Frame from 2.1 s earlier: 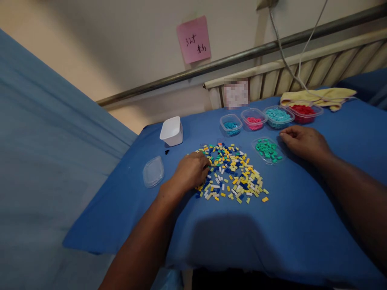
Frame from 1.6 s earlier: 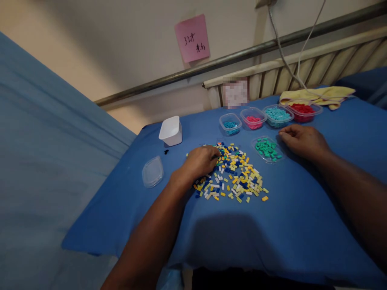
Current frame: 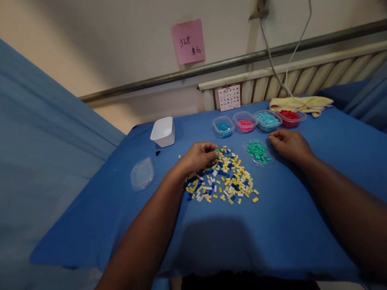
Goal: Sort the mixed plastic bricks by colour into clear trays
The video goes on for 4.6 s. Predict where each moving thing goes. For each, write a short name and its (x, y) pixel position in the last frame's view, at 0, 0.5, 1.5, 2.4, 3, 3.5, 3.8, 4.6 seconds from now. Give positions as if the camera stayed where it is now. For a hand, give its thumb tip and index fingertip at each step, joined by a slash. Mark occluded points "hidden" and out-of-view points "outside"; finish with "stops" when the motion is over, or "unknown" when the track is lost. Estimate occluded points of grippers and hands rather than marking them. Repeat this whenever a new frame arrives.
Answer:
left hand: (219, 154)/(221, 154) (250, 146)/(255, 144) (186, 153)/(190, 149) (193, 155)/(196, 156) (243, 145)/(246, 145) (252, 142)/(257, 140) (220, 146)/(223, 147) (209, 160)/(213, 161)

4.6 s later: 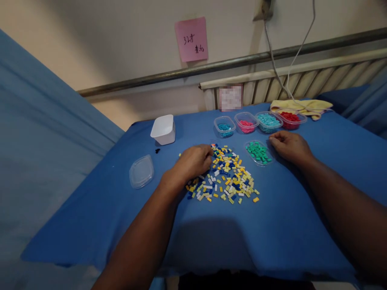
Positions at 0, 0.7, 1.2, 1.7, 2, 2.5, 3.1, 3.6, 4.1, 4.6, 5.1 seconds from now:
left hand: (210, 159)/(213, 160) (213, 154)/(214, 157) (261, 152)/(262, 153) (226, 165)/(223, 151) (215, 187)/(214, 168) (204, 160)/(207, 160) (194, 164)/(199, 166) (197, 167)/(197, 171) (204, 162)/(205, 165) (253, 159)/(257, 158) (211, 137)/(215, 136)

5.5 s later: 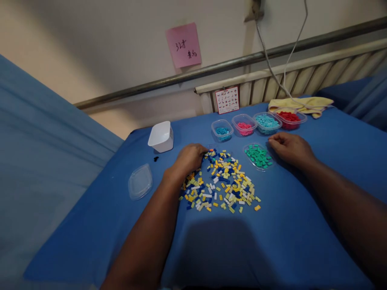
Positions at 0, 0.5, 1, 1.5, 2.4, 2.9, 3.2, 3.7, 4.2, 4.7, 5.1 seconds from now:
left hand: (202, 153)/(209, 152) (201, 153)/(206, 151) (201, 152)/(205, 152) (197, 152)/(198, 150) (244, 147)/(248, 145) (215, 144)/(220, 143) (210, 159)/(217, 160) (213, 158)/(215, 159) (226, 160)/(232, 160) (254, 151)/(263, 148) (203, 143)/(208, 140)
right hand: (270, 141)/(269, 142) (270, 142)/(270, 142) (270, 142)/(269, 142) (271, 142)/(270, 143) (269, 140)/(267, 141) (270, 140)/(268, 141) (270, 141)/(269, 142) (270, 141)/(269, 142) (270, 141)/(269, 141) (269, 139)/(267, 139) (264, 140)/(262, 136)

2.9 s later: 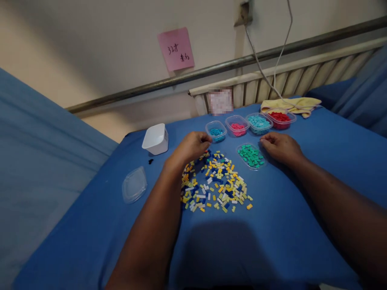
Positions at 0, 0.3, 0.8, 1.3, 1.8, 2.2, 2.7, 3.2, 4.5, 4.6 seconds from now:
clear lid tray of green bricks: (251, 156) (251, 156) (251, 156) (251, 156) (251, 156) (251, 156) (249, 154) (250, 154) (264, 147) (280, 144)
left hand: (208, 146)/(214, 145) (204, 161)/(211, 162) (207, 160)/(209, 160) (220, 161)/(226, 161) (246, 152)/(255, 149) (197, 145)/(202, 142) (180, 162)/(183, 155) (178, 162)/(182, 157) (208, 178)/(206, 163) (208, 179)/(207, 163)
right hand: (262, 141)/(261, 142) (262, 142)/(261, 142) (262, 142)/(262, 142) (262, 141)/(261, 141) (261, 140)/(260, 140) (256, 141)/(254, 137) (243, 167)/(239, 151) (245, 166)/(242, 148) (261, 154)/(270, 143) (276, 149)/(286, 140)

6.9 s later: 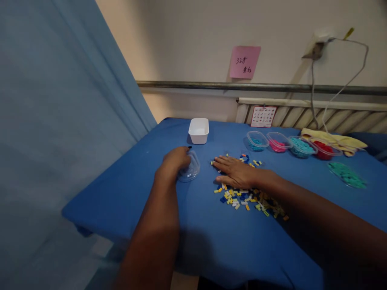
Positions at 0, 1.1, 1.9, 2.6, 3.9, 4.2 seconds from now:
clear plastic lid tray: (189, 165) (265, 183) (301, 169) (303, 168) stops
clear plastic lid tray: (188, 170) (187, 157) stops
left hand: (188, 158)/(190, 152) (252, 165)/(258, 162) (240, 166)/(234, 154) (243, 169)/(235, 156) (208, 160)/(206, 154) (198, 163)/(205, 158)
right hand: (215, 182)/(212, 164) (271, 167)/(267, 163) (312, 167)/(311, 162) (286, 174)/(288, 168) (271, 165)/(263, 162) (271, 168)/(264, 167)

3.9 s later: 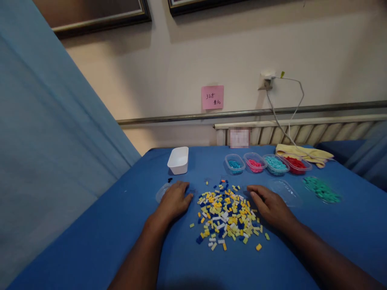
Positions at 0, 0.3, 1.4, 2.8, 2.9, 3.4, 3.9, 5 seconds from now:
small dark blue brick: hidden hidden hidden (228, 184) (232, 185) (258, 183) (278, 190) (278, 190)
left hand: (191, 193)/(190, 186) (180, 198)/(189, 191) (206, 222)/(209, 221) (207, 184)/(205, 195) (208, 185)/(205, 195) (207, 184)/(204, 196) (208, 184)/(204, 194) (210, 186)/(206, 197)
right hand: (252, 192)/(246, 188) (253, 194)/(248, 193) (249, 203)/(244, 204) (233, 187)/(229, 185) (236, 187)/(232, 188) (262, 183)/(258, 182) (284, 185)/(278, 182) (239, 191)/(234, 192)

